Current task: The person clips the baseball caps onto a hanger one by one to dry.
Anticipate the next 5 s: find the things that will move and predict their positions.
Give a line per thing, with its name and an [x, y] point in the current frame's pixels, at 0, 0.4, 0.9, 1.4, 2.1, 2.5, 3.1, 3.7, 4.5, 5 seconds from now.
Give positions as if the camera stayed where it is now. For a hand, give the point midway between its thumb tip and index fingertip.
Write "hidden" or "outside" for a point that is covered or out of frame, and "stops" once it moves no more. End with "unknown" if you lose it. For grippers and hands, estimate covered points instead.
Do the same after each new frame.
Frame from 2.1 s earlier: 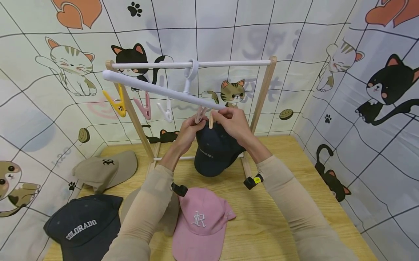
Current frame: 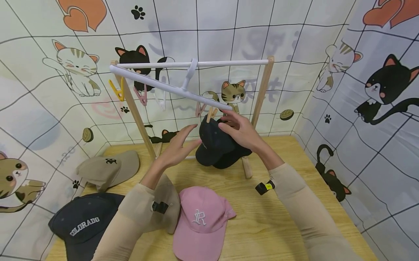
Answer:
navy baseball cap with small white lettering: [213, 143] [205, 150] stops
right hand: [224, 118] [227, 122] [225, 129] [215, 133] [205, 131] [202, 129] [202, 126] [200, 122] [200, 117] [199, 109]

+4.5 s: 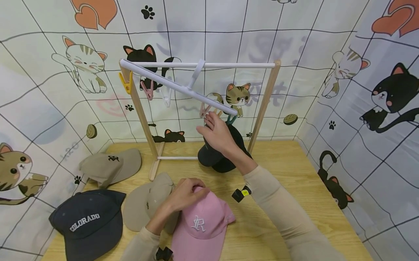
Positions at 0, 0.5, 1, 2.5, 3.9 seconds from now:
right hand: [204, 117] [204, 110] stops

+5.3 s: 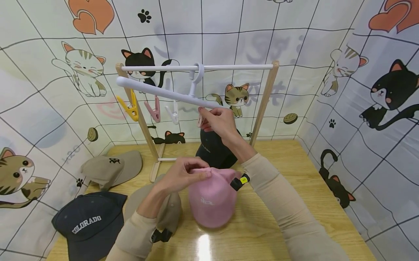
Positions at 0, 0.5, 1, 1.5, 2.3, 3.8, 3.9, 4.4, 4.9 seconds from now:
pink baseball cap: [213, 197] [209, 185] [206, 175] [205, 165] [205, 162] stops
left hand: [213, 174] [209, 161] [204, 150] [201, 143] [198, 136] [197, 133] stops

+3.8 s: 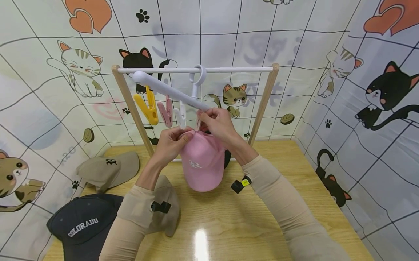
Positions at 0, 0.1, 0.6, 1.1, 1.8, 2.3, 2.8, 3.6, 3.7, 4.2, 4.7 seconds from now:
pink baseball cap: [203, 160] [203, 160] [202, 160] [204, 159] [206, 160] [206, 159] [207, 158] [207, 154] [207, 153] [208, 151] [208, 150]

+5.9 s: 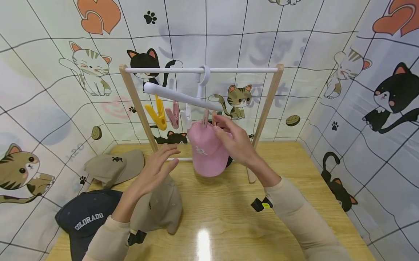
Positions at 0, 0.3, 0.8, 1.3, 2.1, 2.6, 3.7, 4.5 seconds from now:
beige baseball cap with small logo: [160, 206] [160, 206] [160, 206] [160, 206] [163, 204] [162, 204] [152, 205] [138, 194]
white hanger with colored clips: [190, 99] [190, 99] [190, 99] [190, 99] [191, 100] [190, 99] [185, 101] [182, 103]
left hand: [182, 156] [180, 164] [177, 175] [176, 181] [175, 184] [176, 181] [182, 176] [187, 170]
right hand: [217, 121] [215, 122] [205, 122] [196, 120] [188, 116] [185, 115] [176, 111] [173, 115]

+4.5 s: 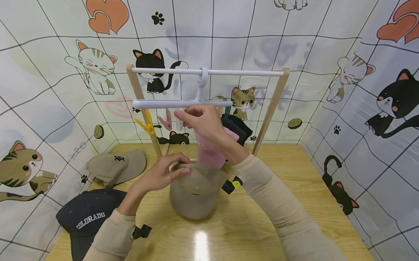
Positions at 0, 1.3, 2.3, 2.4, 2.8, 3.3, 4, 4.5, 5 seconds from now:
beige baseball cap with small logo: [196, 190] [204, 170] [202, 165] [202, 165] [202, 162] [201, 163] [202, 161] stops
left hand: [192, 170] [193, 145] [188, 140] [187, 139] [186, 137] [186, 136] [186, 135] [188, 130] [188, 128]
right hand: [180, 116] [185, 119] [187, 119] stops

